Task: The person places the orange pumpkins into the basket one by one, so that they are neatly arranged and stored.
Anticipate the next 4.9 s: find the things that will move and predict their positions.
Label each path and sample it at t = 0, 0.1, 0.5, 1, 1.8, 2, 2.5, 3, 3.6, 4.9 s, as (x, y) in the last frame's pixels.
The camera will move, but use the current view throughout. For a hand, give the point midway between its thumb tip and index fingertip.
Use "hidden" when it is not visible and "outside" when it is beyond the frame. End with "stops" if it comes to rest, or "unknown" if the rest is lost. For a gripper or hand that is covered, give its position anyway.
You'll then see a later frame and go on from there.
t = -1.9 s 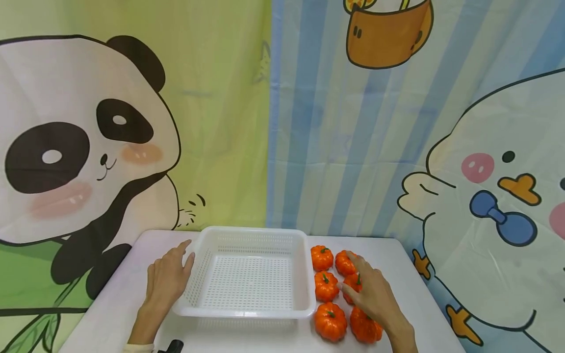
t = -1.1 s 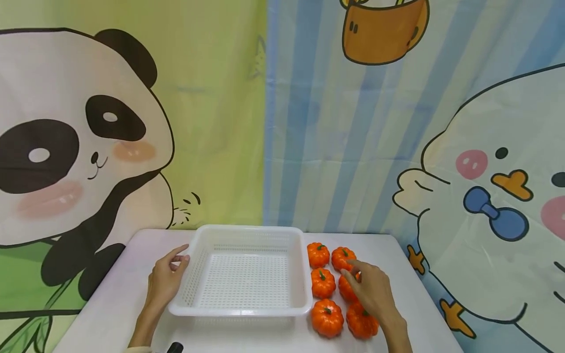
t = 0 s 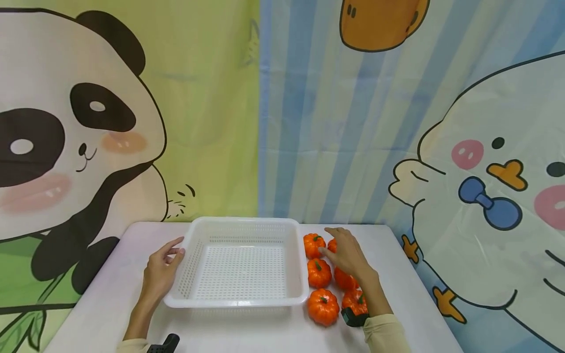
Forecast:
small orange pumpkin: (314, 246) (314, 246) (314, 246) (314, 246) (313, 244) (313, 244) (313, 244) (314, 241) (315, 239) (319, 233)
right hand: (320, 241) (319, 241) (315, 240) (311, 241) (308, 243) (308, 244) (308, 243) (311, 241) (311, 237) (316, 232)

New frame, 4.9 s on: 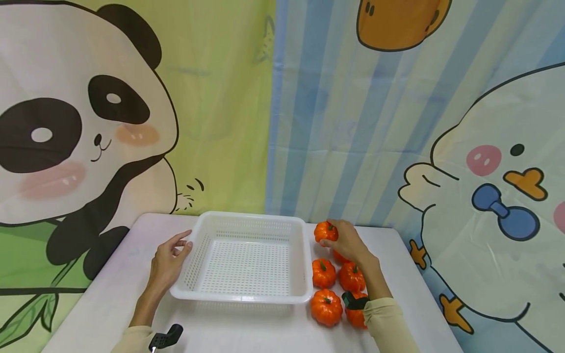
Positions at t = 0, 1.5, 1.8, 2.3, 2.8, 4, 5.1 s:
small orange pumpkin: (326, 233) (327, 226) (326, 225) (323, 223) (321, 221) (309, 221) (296, 228)
right hand: (322, 232) (323, 225) (321, 224) (318, 222) (316, 221) (303, 221) (290, 228)

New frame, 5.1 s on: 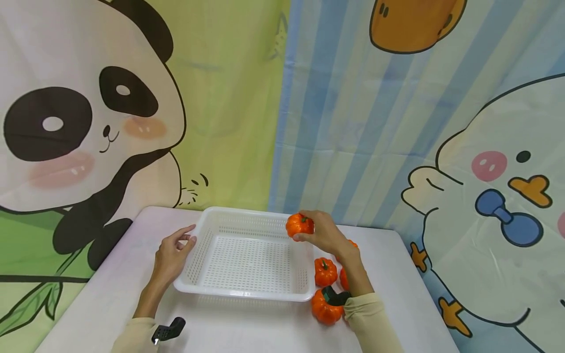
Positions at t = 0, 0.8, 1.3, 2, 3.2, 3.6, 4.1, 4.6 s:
small orange pumpkin: (299, 227) (289, 228) (275, 233) (263, 239) (237, 249) (227, 255) (219, 262) (216, 266)
right hand: (293, 226) (282, 228) (268, 233) (256, 241) (229, 253) (219, 259) (214, 265) (211, 270)

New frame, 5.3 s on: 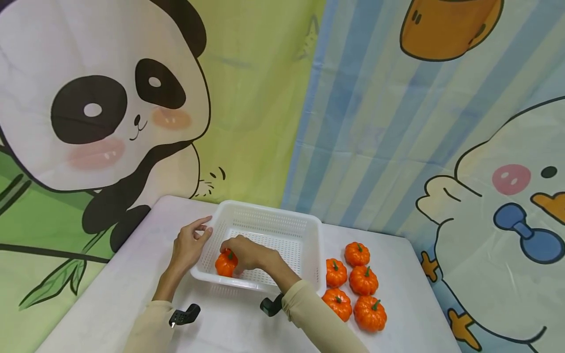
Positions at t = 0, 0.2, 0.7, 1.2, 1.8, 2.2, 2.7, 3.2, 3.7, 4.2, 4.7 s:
right hand: (224, 267) (225, 268) (224, 267) (231, 259) (247, 247) (267, 240) (291, 232) (311, 228) (324, 228) (337, 230) (347, 233)

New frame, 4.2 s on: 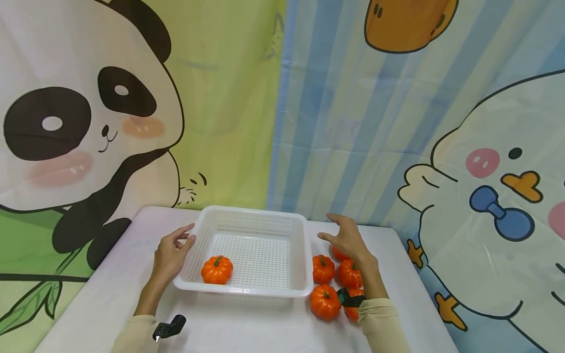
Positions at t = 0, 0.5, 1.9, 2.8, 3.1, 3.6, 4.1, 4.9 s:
right hand: (321, 226) (331, 228) (341, 244) (341, 246) (340, 245) (341, 244) stops

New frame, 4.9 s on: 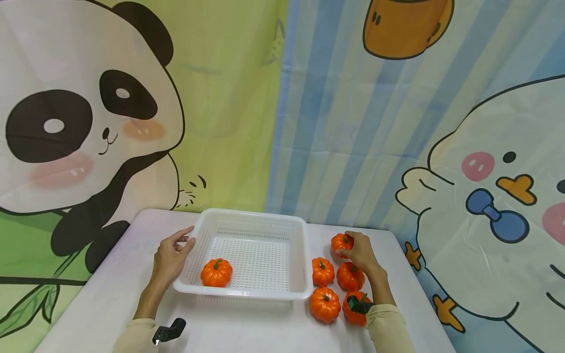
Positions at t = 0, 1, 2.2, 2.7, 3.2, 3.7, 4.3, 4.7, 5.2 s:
small orange pumpkin: (343, 245) (342, 244) (341, 241) (341, 241) (339, 241) (338, 240) (336, 237) stops
right hand: (339, 243) (339, 241) (338, 239) (337, 239) (335, 238) (334, 238) (332, 235) stops

